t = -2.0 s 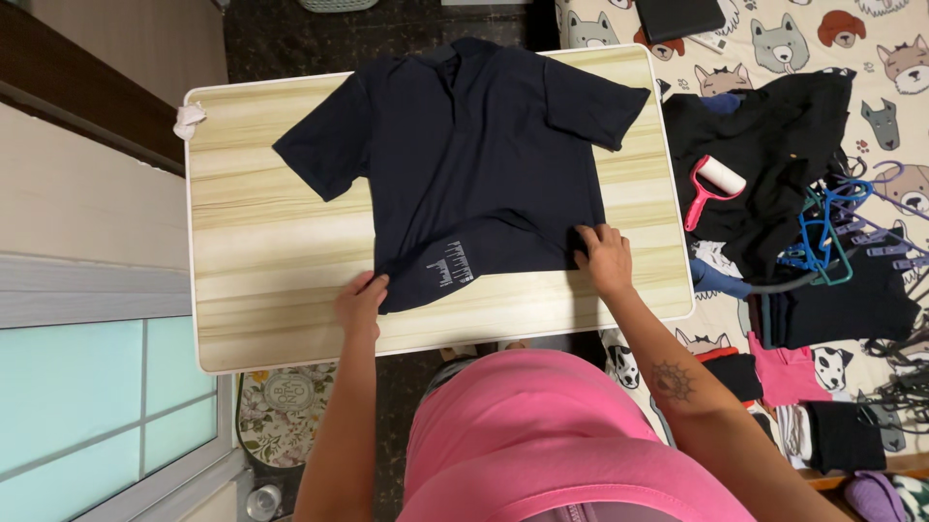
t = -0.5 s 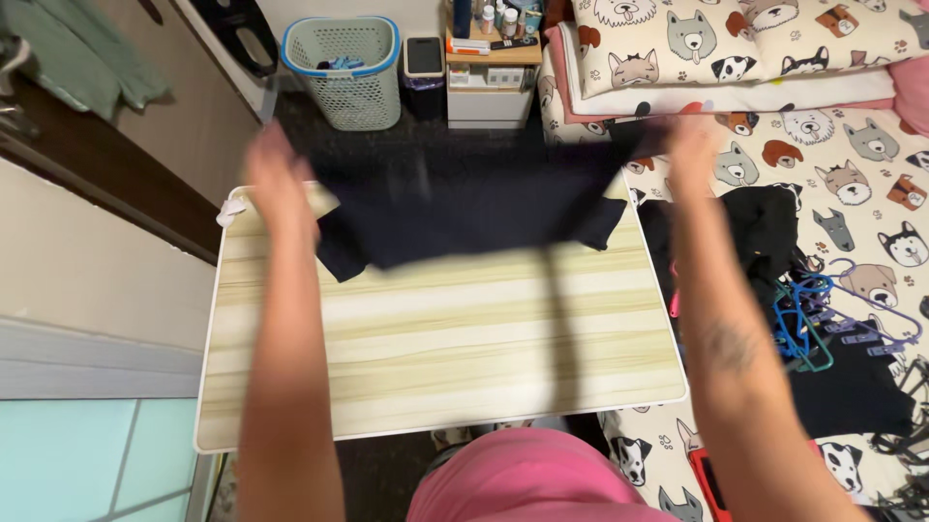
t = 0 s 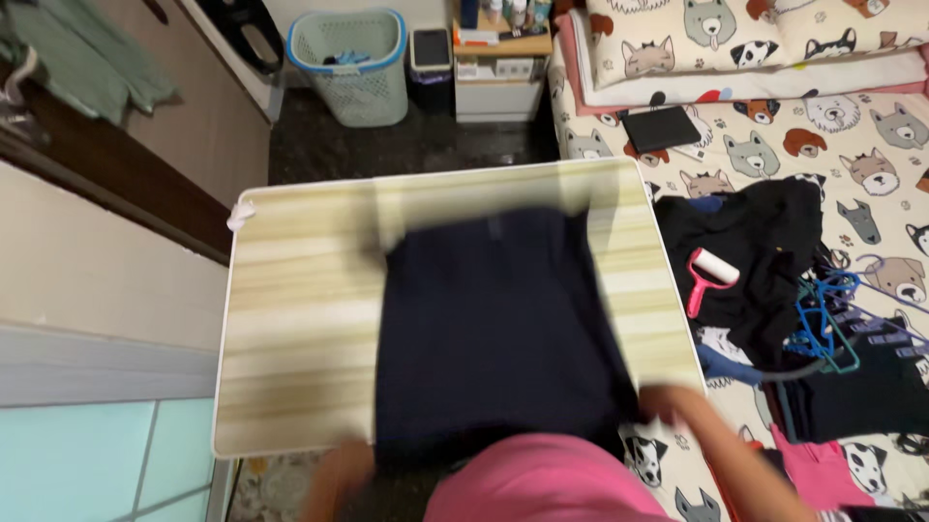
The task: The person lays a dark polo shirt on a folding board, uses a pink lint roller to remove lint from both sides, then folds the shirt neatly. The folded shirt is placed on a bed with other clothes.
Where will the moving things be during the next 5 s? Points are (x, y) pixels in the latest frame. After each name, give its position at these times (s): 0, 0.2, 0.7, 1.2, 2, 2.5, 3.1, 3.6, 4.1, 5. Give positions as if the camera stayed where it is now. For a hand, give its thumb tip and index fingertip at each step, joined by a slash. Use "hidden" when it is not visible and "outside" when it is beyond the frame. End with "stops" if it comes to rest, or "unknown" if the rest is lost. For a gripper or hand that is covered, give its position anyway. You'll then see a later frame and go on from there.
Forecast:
dark navy polo shirt: (496, 336) (501, 414) (499, 46) (478, 268) (492, 323) (469, 332) (469, 332) (492, 329) stops
pink lint roller: (708, 276) (708, 276) (708, 276) (708, 276) (708, 276) (708, 276) (687, 272) (545, 227) (220, 265) (219, 306)
left hand: (363, 389)/(354, 390) (389, 443)/(379, 438) outside (353, 414)/(364, 405) (412, 517)/(415, 517) (467, 475)/(459, 480) (419, 379)/(408, 373) (353, 302)/(329, 302) (330, 350)/(311, 347) (328, 363)/(304, 337)
right hand: (664, 356)/(655, 350) (624, 411)/(617, 415) outside (665, 374)/(650, 366) (655, 481)/(637, 469) (689, 376)/(701, 389) (679, 304)/(686, 312) (628, 279)/(615, 289) (352, 291)/(368, 288) (343, 332)/(354, 321)

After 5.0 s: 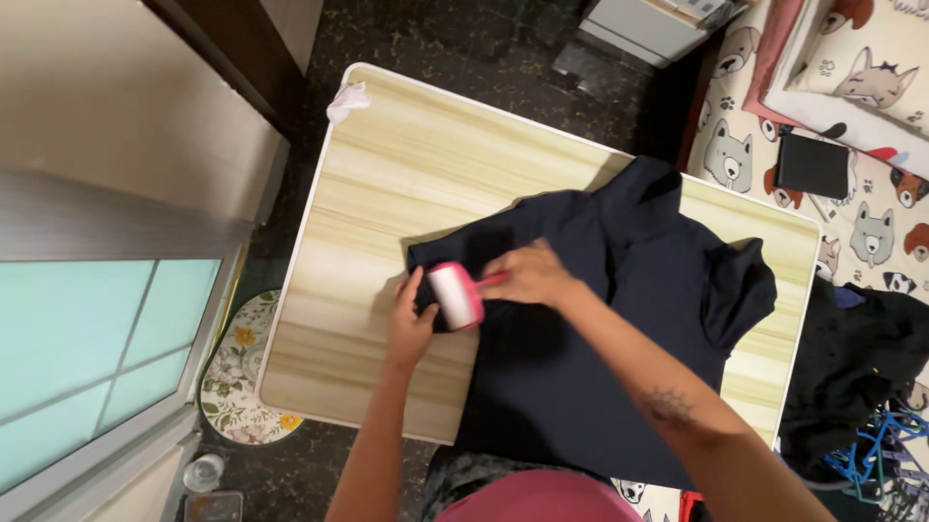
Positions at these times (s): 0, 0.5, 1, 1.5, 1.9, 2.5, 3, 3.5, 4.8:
pink lint roller: (460, 294) (612, 275) (603, 166) (680, 208) (731, 317) (789, 277) (738, 262) (872, 327) (879, 382)
left hand: (437, 307)/(421, 269) (519, 329)/(520, 314) (548, 393)/(555, 346) (584, 414)/(605, 359) (611, 409)/(626, 354) (609, 404)/(636, 355) (616, 413)/(637, 356) (696, 390)/(711, 352) (736, 429)/(756, 377)
right hand: (486, 296)/(491, 280) (628, 299)/(635, 317) (596, 191)/(595, 206) (671, 218)/(664, 239) (709, 340)/(691, 356) (756, 288)/(740, 301) (706, 269)/(697, 284) (808, 338)/(810, 354) (819, 386)/(804, 391)

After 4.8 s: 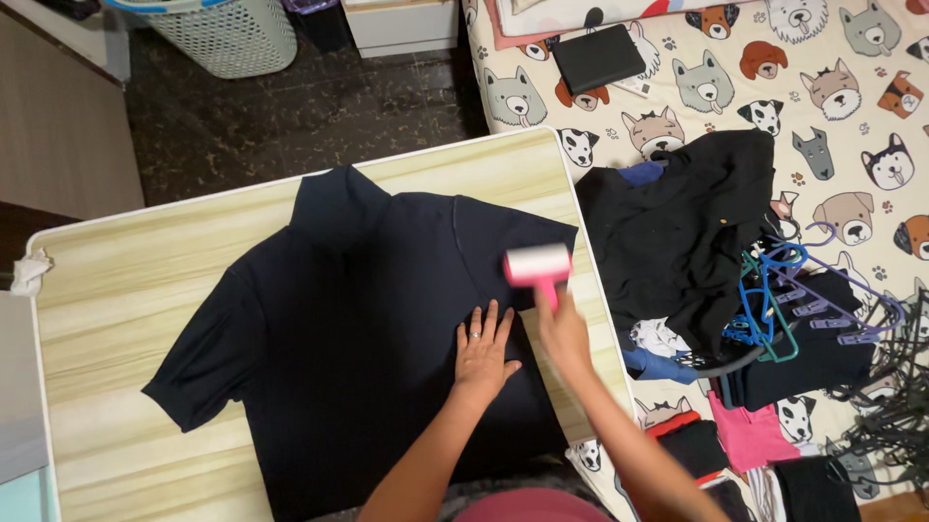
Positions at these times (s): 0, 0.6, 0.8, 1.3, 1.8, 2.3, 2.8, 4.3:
dark navy polo shirt: (385, 341) (385, 341) (385, 341) (385, 341) (385, 341) (385, 341) (385, 318) (370, 319)
pink lint roller: (540, 270) (493, 295) (452, 245) (531, 297) (453, 295) (434, 181) (468, 151) (284, 355)
left hand: (516, 366)/(507, 309) (508, 392)/(491, 331) (505, 401)/(491, 341) (495, 420)/(484, 349) (479, 425)/(456, 354) (308, 341)/(271, 327) (202, 287)/(196, 287) (290, 414)/(256, 342)
right hand: (540, 292)/(550, 299) (498, 319)/(511, 319) (454, 262)/(466, 260) (530, 313)/(541, 324) (458, 318)/(471, 323) (441, 216)/(461, 208) (491, 185)/(496, 183) (300, 357)/(312, 337)

